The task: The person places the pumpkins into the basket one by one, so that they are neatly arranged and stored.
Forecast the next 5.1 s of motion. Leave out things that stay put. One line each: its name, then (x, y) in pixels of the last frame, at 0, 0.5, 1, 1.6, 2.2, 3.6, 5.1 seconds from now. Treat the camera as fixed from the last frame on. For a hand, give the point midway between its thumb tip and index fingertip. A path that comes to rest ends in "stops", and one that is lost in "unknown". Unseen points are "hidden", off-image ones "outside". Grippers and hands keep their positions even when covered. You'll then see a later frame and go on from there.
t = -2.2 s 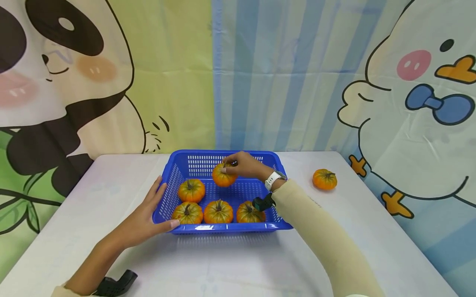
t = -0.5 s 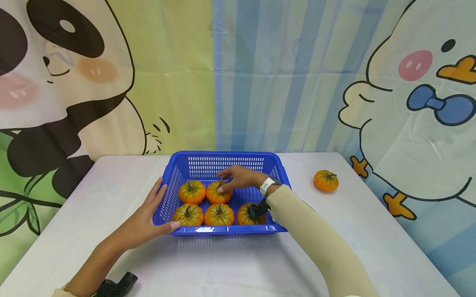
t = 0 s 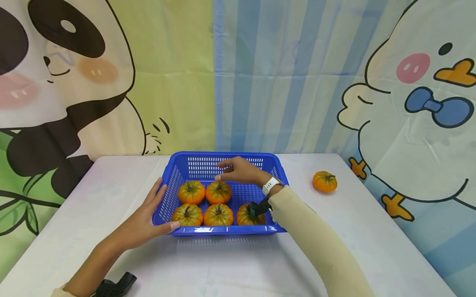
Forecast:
right hand: (214, 173) (220, 158) (231, 152) (262, 150) (298, 153) (334, 170) (320, 175)

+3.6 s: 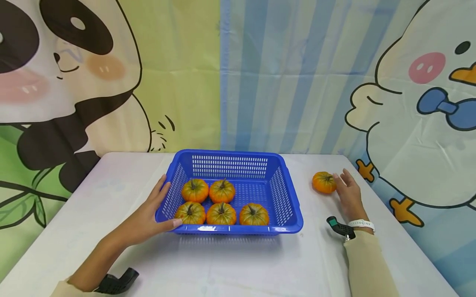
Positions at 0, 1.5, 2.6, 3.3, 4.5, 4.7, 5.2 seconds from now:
small orange pumpkin: (324, 182) (320, 182) (306, 172) (297, 164) (266, 166) (264, 170) (257, 176)
right hand: (340, 172) (326, 176) (312, 165) (302, 158) (267, 159) (263, 163) (255, 169)

